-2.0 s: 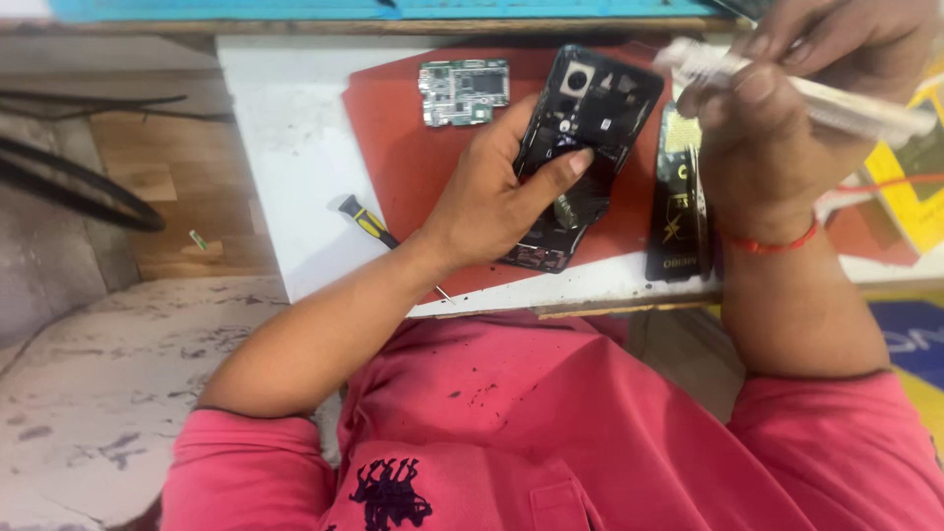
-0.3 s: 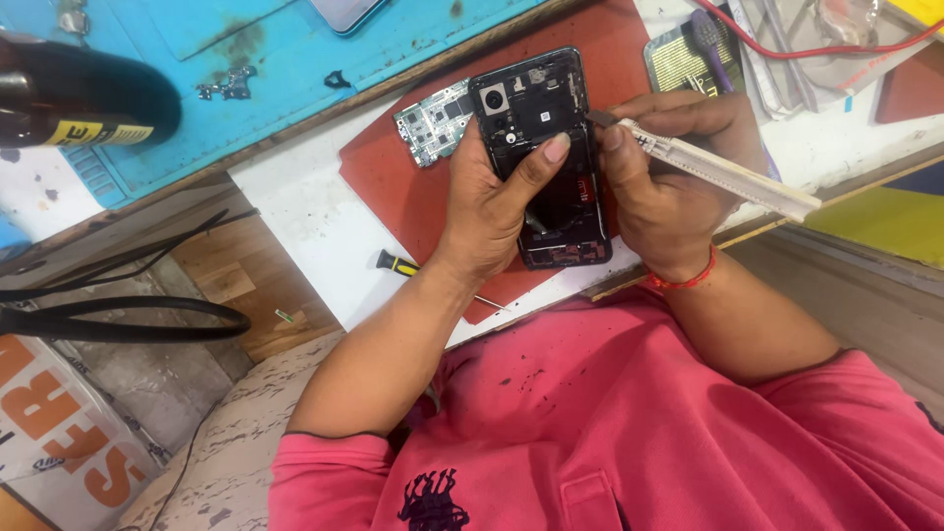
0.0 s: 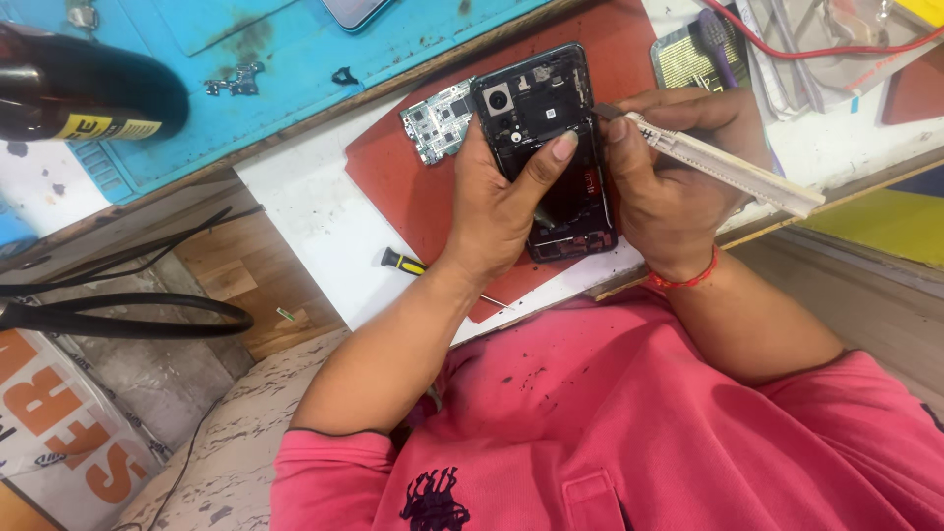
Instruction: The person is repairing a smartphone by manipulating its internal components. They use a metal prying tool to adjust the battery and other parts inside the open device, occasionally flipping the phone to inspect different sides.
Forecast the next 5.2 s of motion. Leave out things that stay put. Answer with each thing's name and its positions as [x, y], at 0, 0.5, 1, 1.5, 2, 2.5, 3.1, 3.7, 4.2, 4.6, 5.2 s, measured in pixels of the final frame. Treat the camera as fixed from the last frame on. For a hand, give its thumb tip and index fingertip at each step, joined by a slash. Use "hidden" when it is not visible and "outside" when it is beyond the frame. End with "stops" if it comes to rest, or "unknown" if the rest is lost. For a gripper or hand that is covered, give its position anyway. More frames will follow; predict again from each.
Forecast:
opened black smartphone: [550, 156] [549, 162] [555, 170] [544, 170] [558, 188] stops
white-handled blade prying tool: [712, 161] [701, 99] [680, 82] [758, 164] [654, 187] [619, 188] [682, 147] [691, 124] [700, 101] [709, 78] [711, 79]
black inner phone cover with flap: [541, 112] [541, 116] [554, 124] [542, 122] [566, 144] [573, 143] [615, 128] [600, 70] [603, 76] [607, 84] [624, 85]
left hand: [565, 143]/[548, 105] [574, 153]/[546, 111] [580, 160]/[563, 113] [555, 173]/[547, 111] [524, 149]/[567, 124] [615, 223]/[582, 122] [577, 212]/[569, 104] [578, 161]/[579, 122] stops
right hand: [617, 120]/[661, 116] [627, 107]/[650, 101] [637, 97]/[636, 110] [641, 139]/[669, 107] [610, 165]/[613, 104] [605, 204]/[601, 97] [664, 96]/[635, 80] [676, 41]/[667, 64] [681, 46]/[664, 69] [636, 60]/[645, 72] [658, 55]/[659, 67]

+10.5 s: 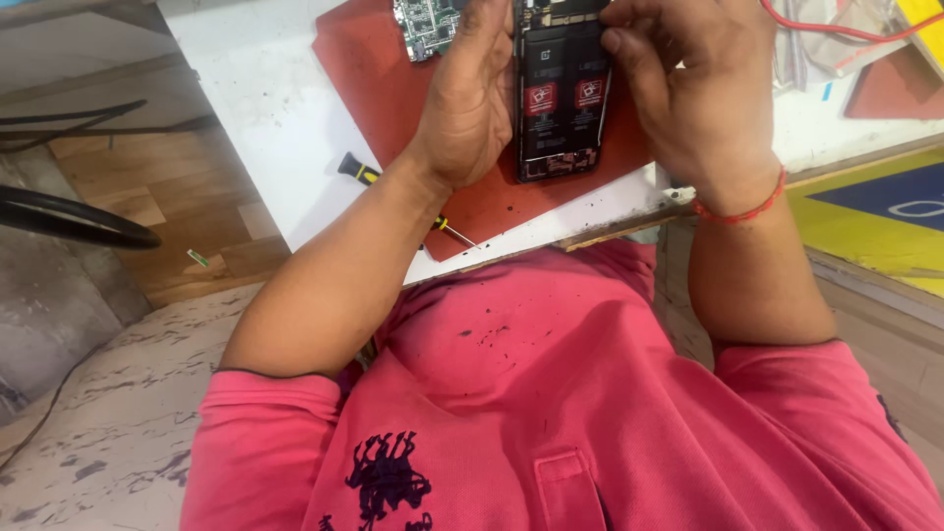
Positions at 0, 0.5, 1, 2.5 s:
opened black smartphone: [565, 71] [568, 73] [559, 72] [568, 50]
left hand: outside [490, 7]/[575, 6] outside outside
right hand: [633, 42]/[624, 29] [631, 39]/[632, 23] [634, 48]/[661, 8] [618, 92]/[615, 66]

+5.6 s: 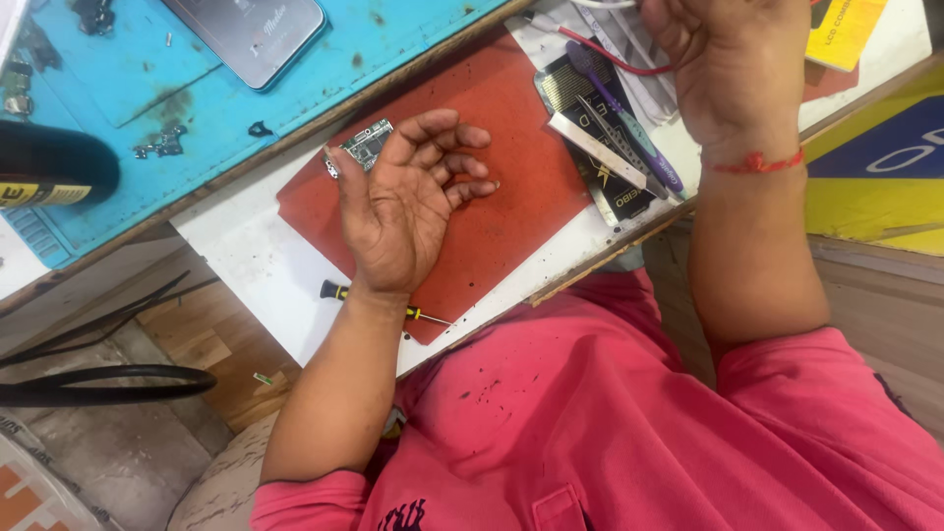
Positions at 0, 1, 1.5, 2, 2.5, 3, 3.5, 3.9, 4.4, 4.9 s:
opened black smartphone: hidden hidden hidden hidden [535, 43] [443, 146] [399, 154] [399, 161] [409, 158] [410, 156]
left hand: [324, 155]/[452, 129] [324, 157]/[452, 131] [329, 158]/[455, 134] [323, 159]/[448, 133] [362, 156]/[440, 114] [414, 160]/[423, 131] [363, 174]/[380, 142] [351, 177]/[374, 153] [343, 175]/[377, 154] [363, 189]/[366, 151]

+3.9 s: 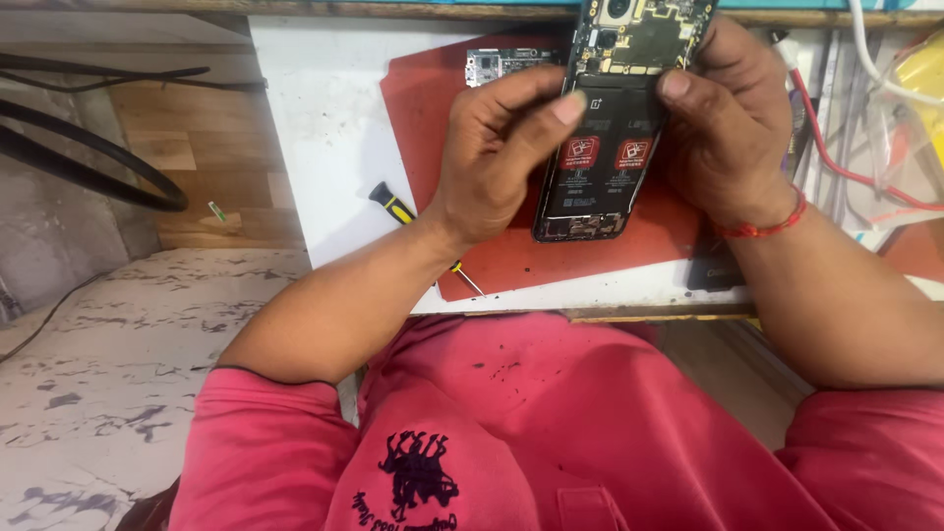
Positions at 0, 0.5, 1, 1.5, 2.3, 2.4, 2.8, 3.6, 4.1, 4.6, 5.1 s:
left hand: [567, 99]/[594, 90] [557, 92]/[591, 92] [563, 118]/[588, 83] [568, 120]/[591, 84] [565, 114]/[592, 94] [564, 114]/[593, 92] [565, 105]/[594, 82] [588, 145]/[609, 115] [562, 116]/[612, 95] [555, 104]/[610, 87] [555, 112]/[604, 96]
right hand: [678, 73]/[645, 61] [685, 67]/[647, 61] [669, 63]/[630, 57] [671, 58]/[633, 53] [674, 90]/[661, 75] [676, 99]/[675, 78] [684, 96]/[683, 74] [686, 105]/[677, 59] [697, 89]/[687, 55] [703, 84]/[687, 64] [681, 89]/[664, 56]

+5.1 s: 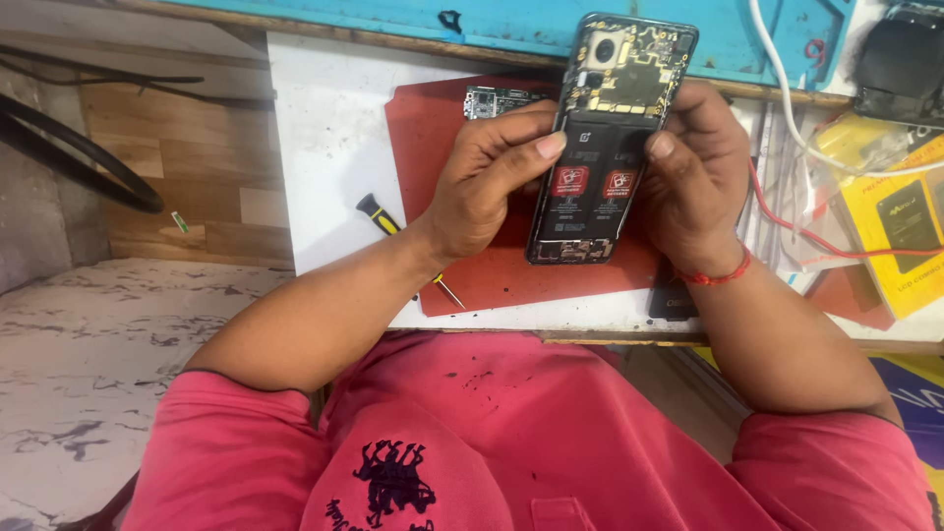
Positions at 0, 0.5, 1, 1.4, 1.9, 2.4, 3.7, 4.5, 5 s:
opened black smartphone: [605, 142] [611, 134] [654, 157] [616, 148] [610, 143] [564, 139] [527, 148] [542, 172] [555, 169]
left hand: [551, 141]/[592, 134] [566, 166]/[595, 120] [621, 240]/[640, 145] [577, 149]/[603, 126] [560, 133]/[587, 117] [573, 155]/[554, 90] [431, 49]/[567, 74] [485, 57]/[588, 106] [482, 57]/[598, 101]
right hand: [657, 135]/[644, 107] [646, 119]/[613, 92] [676, 133]/[601, 148] [642, 144]/[640, 91] [636, 149]/[683, 89] [604, 183]/[624, 146] [566, 204]/[570, 165] [604, 160]/[596, 171] [609, 153]/[599, 170]

